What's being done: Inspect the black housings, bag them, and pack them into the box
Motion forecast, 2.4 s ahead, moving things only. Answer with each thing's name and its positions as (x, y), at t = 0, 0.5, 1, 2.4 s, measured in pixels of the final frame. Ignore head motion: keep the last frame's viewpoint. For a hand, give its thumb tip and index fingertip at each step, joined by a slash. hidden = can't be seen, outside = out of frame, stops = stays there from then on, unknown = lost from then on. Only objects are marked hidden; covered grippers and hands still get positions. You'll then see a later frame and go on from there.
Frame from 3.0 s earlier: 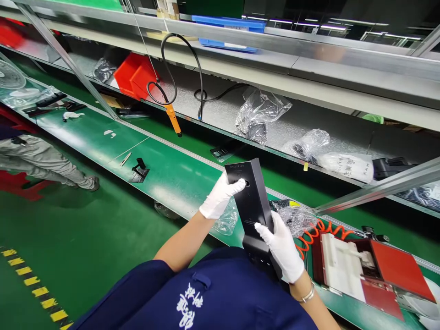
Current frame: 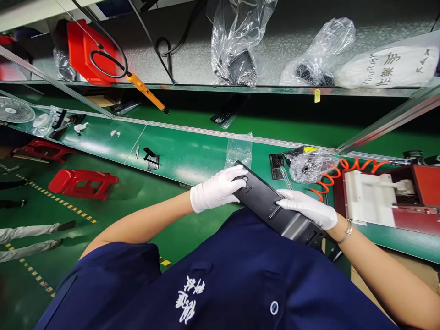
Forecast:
long black plastic housing: (283, 216) (293, 210) (227, 200) (238, 215)
left hand: (240, 198)/(244, 188) (244, 184)/(236, 150) unknown
right hand: (275, 203)/(273, 206) (286, 189)/(277, 181) (290, 163)/(293, 146) (293, 194)/(292, 186)

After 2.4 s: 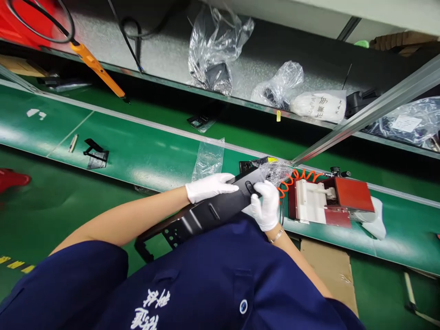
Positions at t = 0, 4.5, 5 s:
long black plastic housing: (203, 216) (222, 203) (233, 198)
left hand: (241, 189)/(234, 187) (271, 215)/(274, 228) (271, 211)/(270, 223)

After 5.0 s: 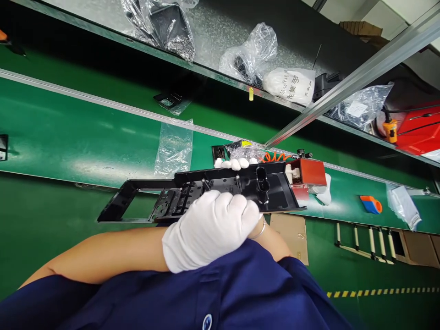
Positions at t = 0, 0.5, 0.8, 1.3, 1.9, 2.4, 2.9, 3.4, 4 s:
long black plastic housing: (196, 194) (219, 172) (209, 172) (205, 172) (201, 173) (201, 169) (215, 179) (211, 183) (219, 185)
left hand: (240, 203)/(240, 216) (218, 165)/(214, 161) (217, 129)/(209, 120) (215, 118)/(202, 111) (209, 115)/(198, 109) (184, 93)/(190, 99) (180, 133)/(184, 122) (173, 148)/(172, 135) (182, 149)/(181, 131)

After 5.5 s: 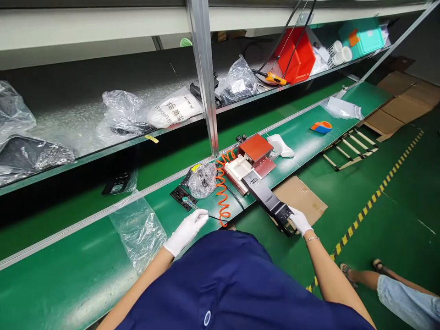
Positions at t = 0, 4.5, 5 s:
long black plastic housing: (269, 202) (255, 181) (255, 181)
right hand: (287, 213)/(281, 208) (215, 266)/(216, 269) (269, 213)/(270, 214)

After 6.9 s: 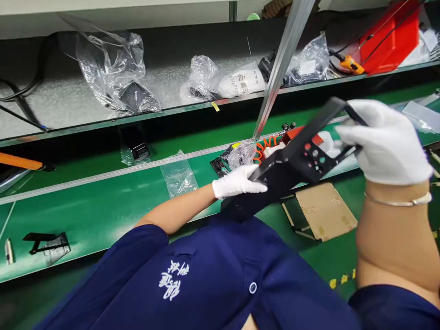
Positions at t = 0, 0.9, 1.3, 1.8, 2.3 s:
long black plastic housing: (292, 163) (194, 86) (170, 79) (165, 82) (175, 81)
left hand: (270, 190)/(270, 178) (207, 126)/(200, 129) (198, 127)/(185, 127) (195, 127)/(178, 127) (194, 123)/(189, 128)
right hand: (345, 126)/(346, 107) (242, 171)/(250, 149) (218, 174)/(240, 163) (217, 171)/(237, 163) (234, 164)/(242, 143)

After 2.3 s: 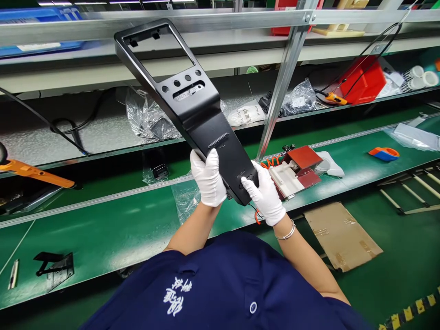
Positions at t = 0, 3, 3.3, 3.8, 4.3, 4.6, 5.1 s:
long black plastic housing: (198, 117) (236, 170) (263, 187) (301, 198) (299, 201) (280, 193) (285, 206)
left hand: (215, 146)/(210, 150) (224, 161)/(230, 166) (241, 186)/(238, 180) (261, 195)/(257, 172) (248, 194)/(250, 190) (228, 174)/(228, 188) (205, 173)/(213, 170)
right hand: (243, 178)/(248, 161) (267, 206)/(265, 196) (350, 205)/(355, 182) (352, 200)/(354, 204) (323, 207)/(324, 213) (318, 204)/(308, 199) (344, 203)/(334, 182)

